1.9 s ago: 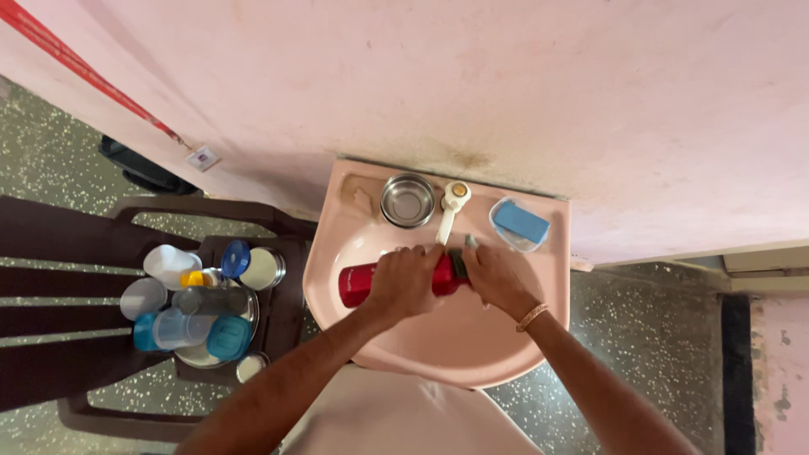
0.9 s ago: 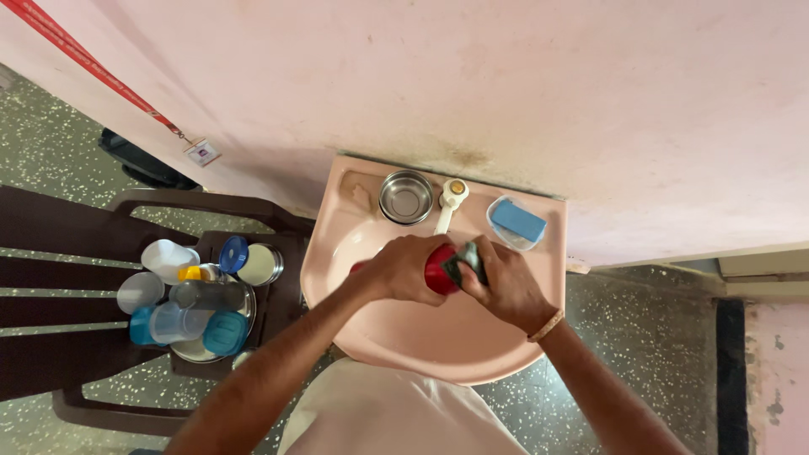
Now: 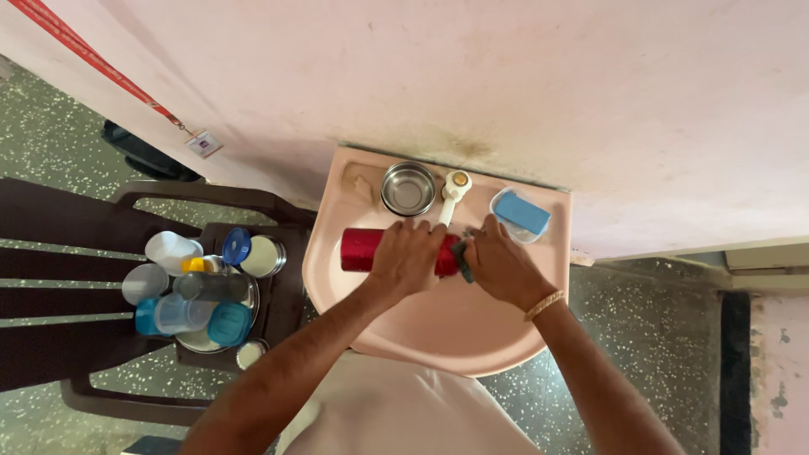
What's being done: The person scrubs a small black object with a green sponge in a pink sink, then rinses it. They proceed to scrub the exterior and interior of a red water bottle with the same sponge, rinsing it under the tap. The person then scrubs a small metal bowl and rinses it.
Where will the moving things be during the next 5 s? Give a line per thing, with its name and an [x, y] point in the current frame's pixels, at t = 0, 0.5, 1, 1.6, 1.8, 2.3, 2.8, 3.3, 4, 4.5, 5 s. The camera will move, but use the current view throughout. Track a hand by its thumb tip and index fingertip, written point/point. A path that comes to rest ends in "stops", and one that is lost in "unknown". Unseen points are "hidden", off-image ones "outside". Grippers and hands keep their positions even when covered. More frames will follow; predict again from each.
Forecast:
red metal water bottle: [399, 253] [394, 271] [396, 249] [399, 284] [393, 297] [410, 243] [400, 285] [398, 277] [407, 275] [403, 265] [406, 291]
green scrub sponge: [464, 258] [463, 251] [453, 249] [442, 247] [438, 264] [444, 257] [449, 251] [459, 250] [475, 247] [481, 266] [470, 274]
left hand: [429, 267]/[432, 241] [428, 292]/[422, 258] [435, 266]/[432, 240] [426, 301]/[427, 280] [425, 304]/[436, 296] [438, 259]/[451, 240] [421, 305]/[424, 279] [424, 297]/[433, 261] [437, 287]/[425, 245] [437, 270]/[432, 238] [426, 317]/[453, 279]
right hand: [467, 243]/[474, 232] [459, 261]/[458, 237] [460, 274]/[466, 266] [455, 259]/[452, 248] [454, 259]/[451, 250] [461, 300]/[468, 295] [456, 266]/[455, 253] [466, 293]/[467, 282] [478, 260]/[479, 250] [464, 282]/[463, 271] [469, 277]/[466, 272]

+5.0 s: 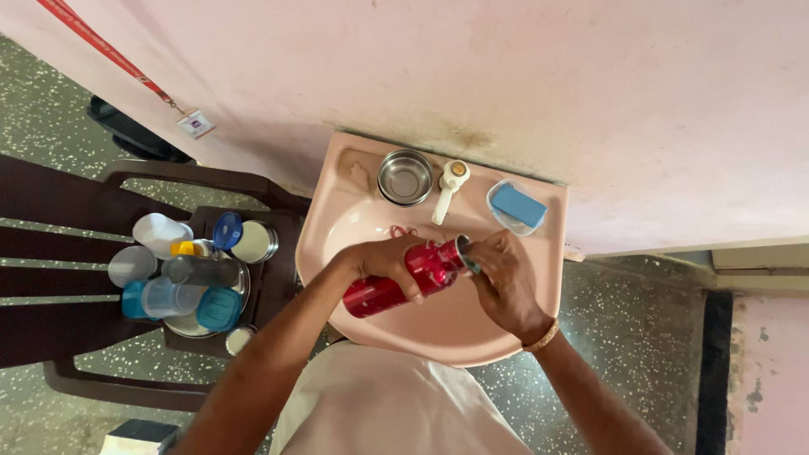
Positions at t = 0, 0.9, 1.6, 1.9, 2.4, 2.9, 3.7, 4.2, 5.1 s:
red metal water bottle: [404, 278] [429, 263] [400, 269] [414, 256] [402, 262] [400, 260] [413, 248] [423, 244] [393, 236]
green scrub sponge: [470, 263] [462, 242] [434, 254] [429, 228] [429, 251] [441, 222] [448, 222] [443, 260] [436, 262]
left hand: [424, 304]/[453, 268] [460, 269]/[467, 234] [429, 279]/[441, 268] [445, 240]/[445, 221] [436, 266]/[440, 251] [445, 229]/[440, 222] [459, 222]/[453, 212] [448, 279]/[455, 242] [441, 258]/[439, 237]
right hand: [469, 266]/[466, 260] [466, 247]/[460, 239] [447, 253]/[444, 250] [443, 234]/[434, 224] [440, 252]/[430, 246] [445, 234]/[442, 229] [451, 234]/[446, 230] [460, 266]/[444, 255] [452, 267]/[437, 255]

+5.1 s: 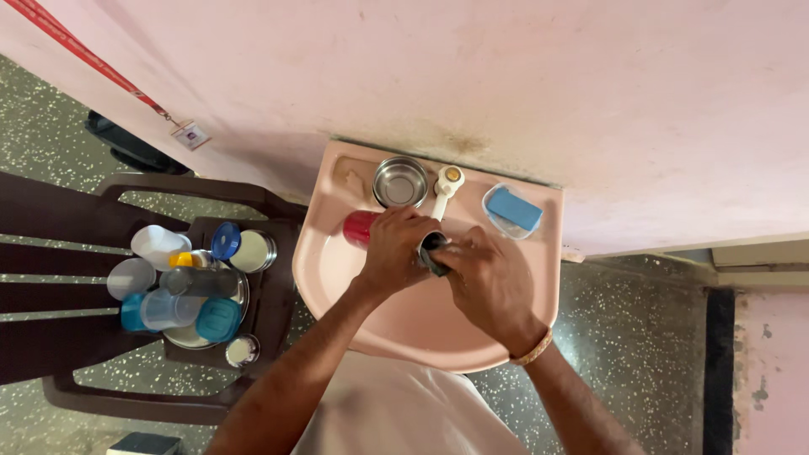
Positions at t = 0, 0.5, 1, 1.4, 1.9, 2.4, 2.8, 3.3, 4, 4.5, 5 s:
red metal water bottle: [392, 236] [386, 246] [404, 249] [410, 259] [407, 265] [400, 270] [414, 270] [412, 275] [412, 278] [420, 281] [419, 278]
green scrub sponge: [435, 260] [465, 262] [472, 265] [472, 275] [463, 288] [443, 293] [464, 270] [437, 301] [444, 291] hidden hidden
left hand: [440, 256]/[437, 236] [367, 202]/[358, 206] [354, 218]/[357, 222] [363, 228]/[360, 230] [366, 227]/[363, 228] [392, 228]/[387, 230] [439, 271]/[432, 263] [446, 298]/[443, 280] [447, 300]/[450, 278] [456, 312]/[456, 291] [451, 305]/[451, 288]
right hand: [450, 265]/[435, 254] [475, 265]/[471, 247] [473, 289]/[475, 256] [479, 289]/[470, 287] [480, 285]/[462, 287] [453, 297]/[447, 281] [473, 276]/[469, 259] [458, 323]/[439, 294] [456, 291]/[453, 284] [456, 322]/[453, 317] [445, 322]/[445, 321]

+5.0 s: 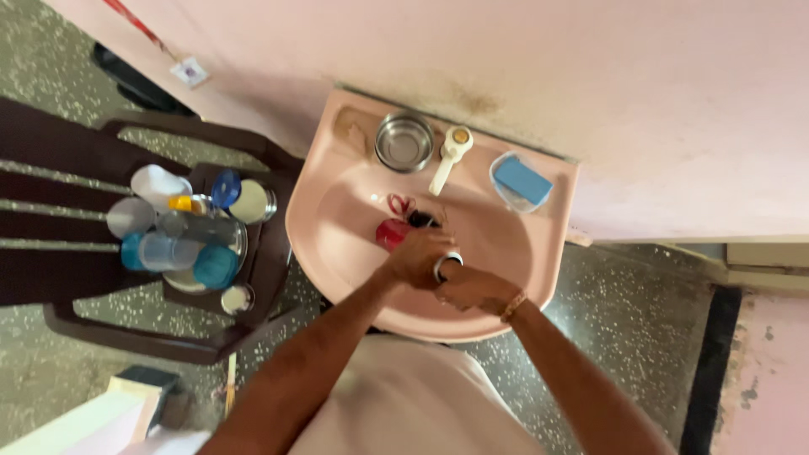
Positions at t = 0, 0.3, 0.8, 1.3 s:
right hand: [439, 297]/[439, 295] [448, 265]/[462, 263] [474, 282]/[462, 276] [454, 285]/[452, 273]

